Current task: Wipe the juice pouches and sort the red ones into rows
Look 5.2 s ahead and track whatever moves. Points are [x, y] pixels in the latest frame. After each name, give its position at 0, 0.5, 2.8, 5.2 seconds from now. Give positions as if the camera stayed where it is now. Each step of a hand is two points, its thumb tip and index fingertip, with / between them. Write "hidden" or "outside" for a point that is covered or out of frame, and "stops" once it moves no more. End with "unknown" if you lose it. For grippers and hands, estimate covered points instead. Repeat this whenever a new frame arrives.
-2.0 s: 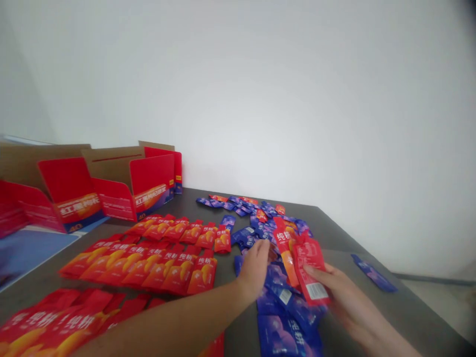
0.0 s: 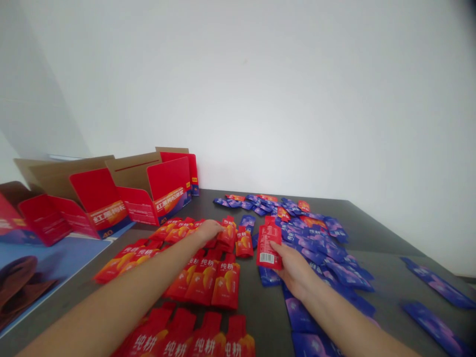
red juice pouch with barcode: [269, 246] [271, 237] [242, 242] [239, 243]
left hand: [227, 229]/[224, 229] [245, 248]/[249, 240] [233, 249]/[236, 241] unknown
right hand: [269, 242]/[265, 243] [270, 232]/[268, 236] [238, 251]/[242, 245] [323, 234]/[326, 235]

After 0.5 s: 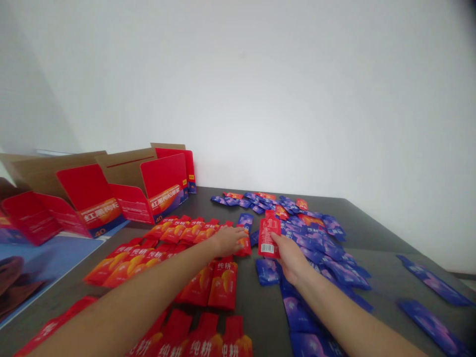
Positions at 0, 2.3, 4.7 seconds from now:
red juice pouch with barcode: [269, 236] [239, 240] [237, 242]
left hand: [242, 247]/[246, 239] [230, 248]/[233, 240] unknown
right hand: [268, 231]/[266, 235] [236, 250]/[239, 243] [321, 232]/[324, 234]

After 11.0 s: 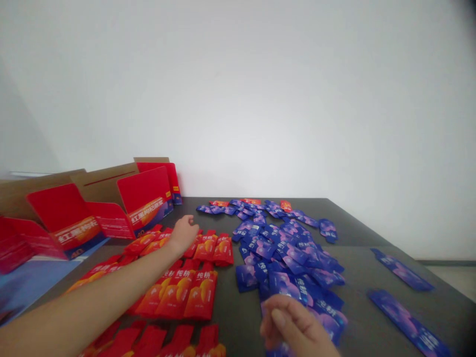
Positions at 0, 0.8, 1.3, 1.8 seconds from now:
bunch of blue and red juice pouches: [238, 208] [238, 208] [250, 208] [259, 214]
left hand: [199, 221]/[195, 217] [227, 205]/[223, 200] unknown

